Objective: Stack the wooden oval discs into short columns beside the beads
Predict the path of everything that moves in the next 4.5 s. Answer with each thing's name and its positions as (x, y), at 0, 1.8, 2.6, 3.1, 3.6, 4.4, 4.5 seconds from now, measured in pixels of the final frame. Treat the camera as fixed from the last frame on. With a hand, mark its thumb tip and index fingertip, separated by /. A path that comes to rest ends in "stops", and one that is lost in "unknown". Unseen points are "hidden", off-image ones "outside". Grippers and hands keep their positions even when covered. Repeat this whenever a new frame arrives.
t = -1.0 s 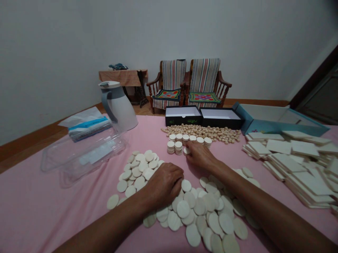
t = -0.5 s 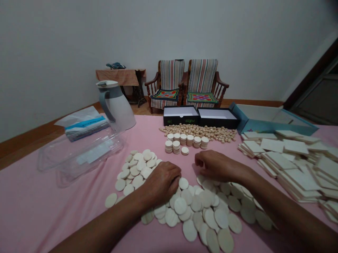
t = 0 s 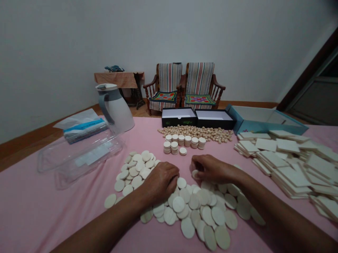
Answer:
pale wooden disc: (196, 174) (183, 148) (183, 149) (183, 149) (183, 149) hidden hidden
pale wooden disc: hidden hidden hidden hidden (189, 167) (184, 148) (184, 148)
left hand: (176, 178)/(180, 181) (176, 178)/(180, 182) (176, 178)/(179, 182) (171, 171)/(176, 169) (171, 174)/(175, 175) stops
right hand: (199, 173)/(196, 171) (183, 151)/(183, 148) (183, 152)/(181, 147) (191, 186)/(180, 180) (193, 171)/(191, 164) (186, 152)/(186, 148) (185, 151)/(184, 147)

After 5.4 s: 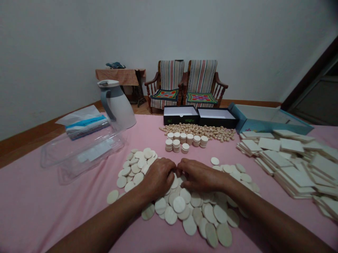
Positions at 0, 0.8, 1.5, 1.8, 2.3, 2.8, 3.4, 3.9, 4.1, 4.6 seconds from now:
pale wooden disc: (182, 181) (190, 167) (186, 145) (186, 145) (185, 145) (185, 145) (185, 145) hidden hidden hidden
pale wooden disc: hidden hidden hidden hidden hidden (210, 173) (199, 163) (186, 145) stops
right hand: (185, 186)/(180, 177) (197, 171)/(190, 165) (188, 148)/(188, 145) (186, 150)/(184, 144) (194, 150)/(190, 146) (214, 176)/(209, 173) (201, 168)/(199, 164) (186, 148)/(186, 143) (186, 148)/(185, 144) (216, 159)/(215, 158)

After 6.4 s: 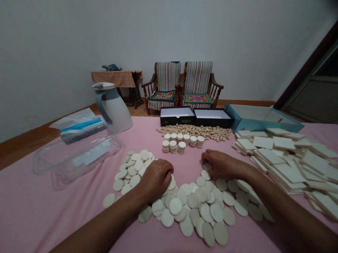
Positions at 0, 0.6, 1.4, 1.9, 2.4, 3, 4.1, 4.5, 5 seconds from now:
pale wooden disc: (208, 166) (199, 160) (190, 151) (189, 152) (189, 152) hidden hidden hidden hidden
pale wooden disc: hidden hidden hidden hidden (202, 164) (190, 151) (189, 151) hidden hidden
pale wooden disc: hidden hidden hidden hidden hidden hidden (198, 163) (190, 150) (189, 149)
right hand: (213, 170)/(204, 166) (202, 162)/(197, 159) (191, 153)/(188, 149) (202, 163)/(199, 164) (204, 168)/(199, 163) (193, 154)/(191, 151) (204, 168)/(197, 162) (192, 152)/(191, 148) (197, 156)/(195, 157)

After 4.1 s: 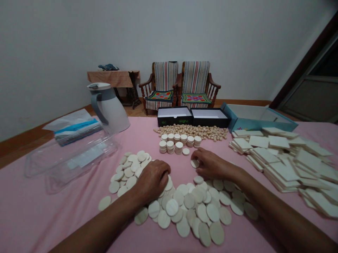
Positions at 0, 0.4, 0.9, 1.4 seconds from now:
pale wooden disc: (195, 164) (186, 150) stops
pale wooden disc: (199, 180) (199, 180) (199, 180) (192, 163)
right hand: (201, 169)/(194, 163) (188, 152)/(188, 148) (194, 157)/(192, 157) (195, 168)/(191, 163)

